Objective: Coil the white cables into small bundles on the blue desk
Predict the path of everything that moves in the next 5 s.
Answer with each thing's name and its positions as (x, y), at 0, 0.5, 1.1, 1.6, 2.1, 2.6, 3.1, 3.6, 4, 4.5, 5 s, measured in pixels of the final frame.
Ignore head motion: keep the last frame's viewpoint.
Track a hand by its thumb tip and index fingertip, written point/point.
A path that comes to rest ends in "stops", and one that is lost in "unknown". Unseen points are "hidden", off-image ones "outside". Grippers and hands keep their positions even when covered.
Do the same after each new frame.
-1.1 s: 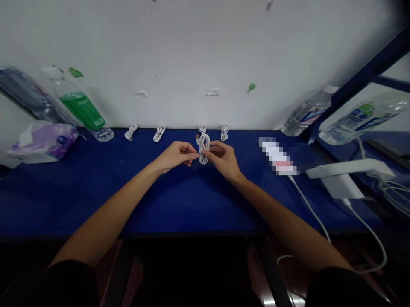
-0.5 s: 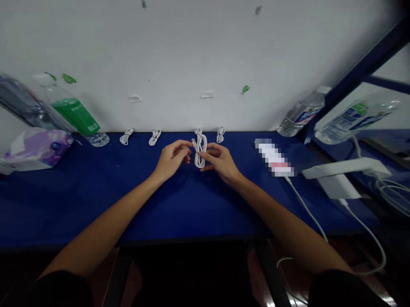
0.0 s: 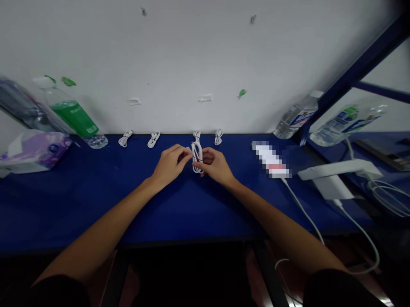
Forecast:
white USB cable: (197, 158) (193, 177) (193, 166) (200, 150) (195, 159) (193, 167) (198, 169) (198, 154) (201, 154) (203, 159) (199, 165)
left hand: (191, 156)/(192, 156) (202, 167)/(199, 168) (169, 146)/(168, 144) (193, 158)/(192, 152) (195, 155)/(197, 155) (192, 158)/(193, 157) (190, 153)/(190, 156) (132, 120)/(134, 121) (178, 148)/(183, 146) (179, 151)/(185, 150) (187, 169)/(191, 166)
right hand: (193, 165)/(197, 157) (191, 173)/(191, 173) (190, 175)/(189, 168) (201, 153)/(197, 149) (196, 158)/(193, 155) (195, 160)/(194, 154) (206, 162)/(205, 162) (247, 128)/(243, 125) (227, 147)/(222, 143) (224, 152)/(218, 147) (213, 166)/(206, 165)

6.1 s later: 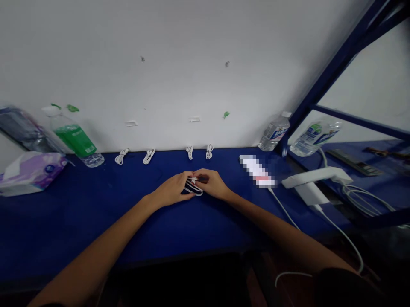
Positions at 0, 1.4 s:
left hand: (195, 194)/(196, 177) (195, 185)/(201, 176)

